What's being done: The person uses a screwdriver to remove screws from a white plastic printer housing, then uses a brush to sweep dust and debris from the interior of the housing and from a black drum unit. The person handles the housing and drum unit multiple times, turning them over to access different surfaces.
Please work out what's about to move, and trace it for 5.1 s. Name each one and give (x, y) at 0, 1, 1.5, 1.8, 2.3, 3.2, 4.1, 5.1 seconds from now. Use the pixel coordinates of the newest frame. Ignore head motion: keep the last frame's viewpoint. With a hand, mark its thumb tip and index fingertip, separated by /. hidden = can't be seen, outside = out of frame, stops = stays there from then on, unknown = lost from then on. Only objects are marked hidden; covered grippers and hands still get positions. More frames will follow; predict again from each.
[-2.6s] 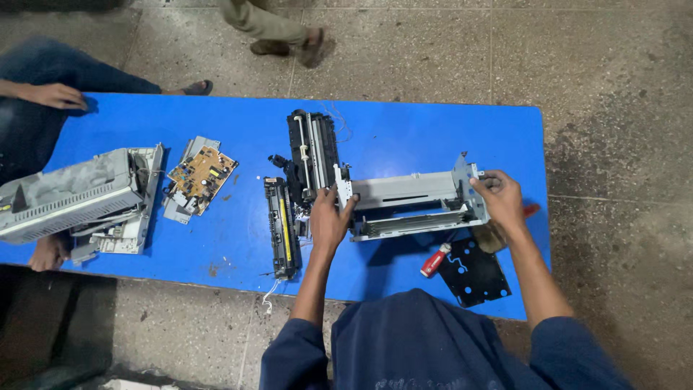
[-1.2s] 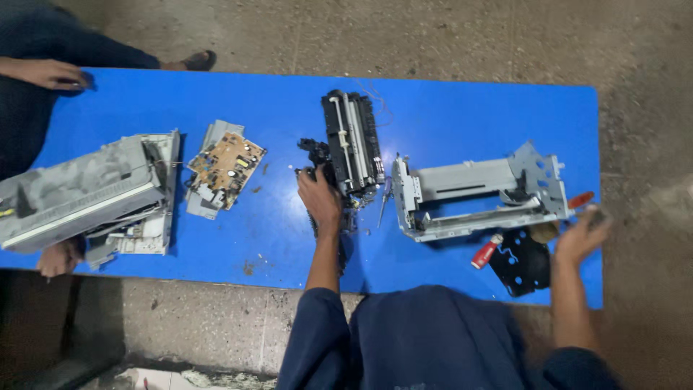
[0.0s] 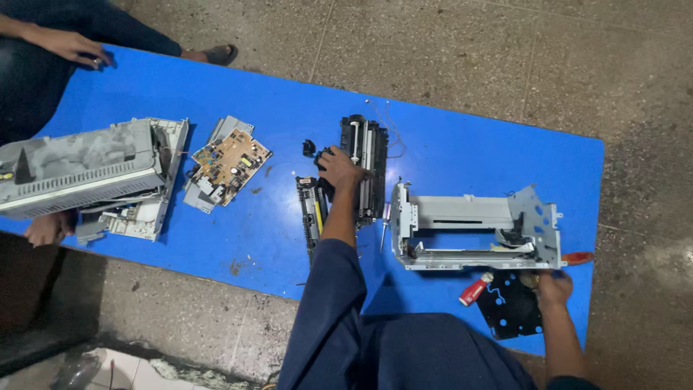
black printer roller assembly: (363, 168) (315, 196) (435, 254) (422, 227) (438, 237) (474, 265) (504, 271) (443, 220)
orange-handled paintbrush: (552, 269) (626, 287) (513, 237) (560, 301) (521, 297) (572, 298) (605, 251) (625, 291)
left hand: (369, 176)/(333, 152) (324, 214)/(305, 196) (456, 279)/(427, 253) (445, 256)/(422, 236) (464, 266)/(443, 246) (502, 301)/(477, 278) (525, 323)/(504, 294) (462, 238)/(436, 221)
right hand: (536, 244)/(560, 251) (622, 297)/(645, 297) (496, 267)/(512, 233) (531, 315)/(547, 287) (511, 317)/(516, 288) (556, 300)/(583, 287) (584, 256)/(608, 247) (606, 293)/(633, 271)

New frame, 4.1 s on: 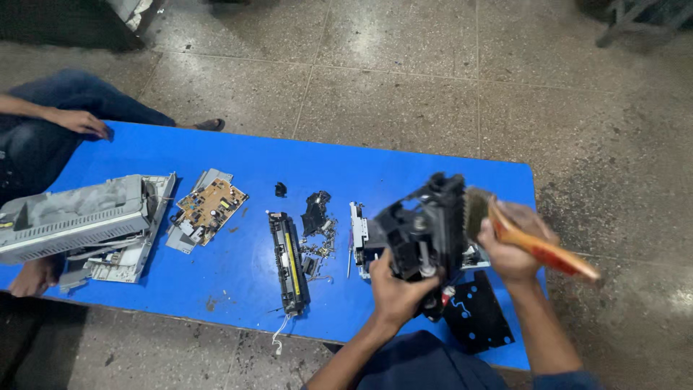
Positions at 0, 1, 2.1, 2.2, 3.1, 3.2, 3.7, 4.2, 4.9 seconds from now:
black printer roller assembly: (424, 236) (380, 206) (371, 216) (349, 225) (364, 209) (357, 217) (389, 232) (440, 271) (433, 250)
orange-handled paintbrush: (520, 236) (549, 270) (495, 319) (484, 322) (450, 299) (462, 310) (477, 287) (471, 212) (478, 201)
left hand: (441, 273)/(424, 252) (393, 217)/(374, 207) (368, 237)/(352, 212) (361, 246)/(345, 220) (381, 231)/(356, 222) (378, 226)/(351, 217) (367, 242)/(369, 229) (423, 253)/(423, 252) (421, 236)/(422, 237)
right hand: (485, 222)/(498, 210) (511, 256)/(529, 236) (449, 295)/(457, 283) (449, 311)/(446, 288) (427, 277)/(428, 255) (438, 281)/(439, 260) (436, 272)/(437, 250) (426, 193)/(436, 178) (431, 190)/(440, 174)

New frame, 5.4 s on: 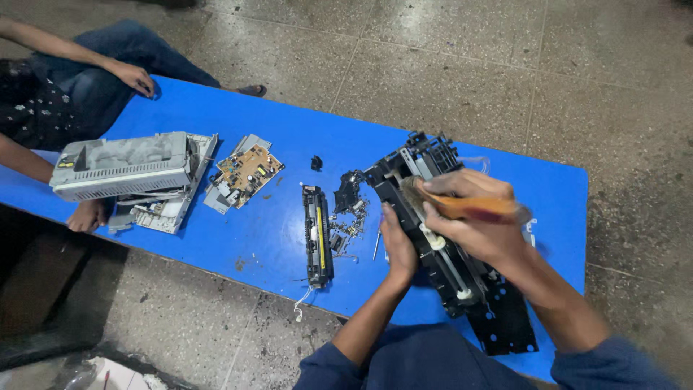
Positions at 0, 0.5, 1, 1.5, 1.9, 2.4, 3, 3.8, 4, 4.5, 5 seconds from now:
black printer roller assembly: (435, 225) (413, 190) (405, 199) (386, 191) (384, 192) (400, 190) (419, 200) (423, 209) (423, 211) (407, 207) (420, 209)
orange-handled paintbrush: (460, 204) (431, 227) (456, 261) (485, 280) (504, 281) (515, 275) (528, 216) (537, 270) (537, 253) (564, 267) (518, 275)
left hand: (385, 211)/(410, 207) (398, 222)/(373, 207) (356, 220)/(382, 195) (379, 214)/(376, 201) (394, 219)/(379, 206) (385, 217)/(381, 203) (415, 232)/(405, 213) (439, 249)/(432, 228) (440, 252)/(434, 232) (374, 214)/(384, 196) (394, 214)/(388, 194)
right hand: (429, 216)/(430, 191) (406, 228)/(410, 202) (429, 264)/(428, 241) (441, 264)/(444, 240) (458, 255)/(466, 241) (477, 253)/(493, 231) (487, 201)/(495, 183) (497, 240)/(499, 227) (502, 231)/(504, 217) (536, 244)/(551, 222) (467, 274)/(464, 242)

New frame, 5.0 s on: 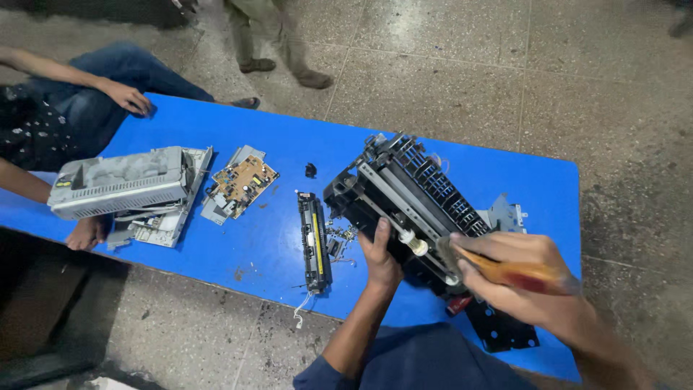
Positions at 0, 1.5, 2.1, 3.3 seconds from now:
black printer roller assembly: (409, 211) (456, 256) (436, 252) (423, 252)
orange-handled paintbrush: (504, 271) (510, 342) (598, 331) (622, 315)
left hand: (383, 218)/(377, 198) (430, 274)/(424, 244) (424, 271)/(430, 237) (417, 264)/(434, 239)
right hand: (454, 272)/(449, 242) (487, 323)/(487, 297) (559, 301)/(544, 280) (581, 312)/(555, 307)

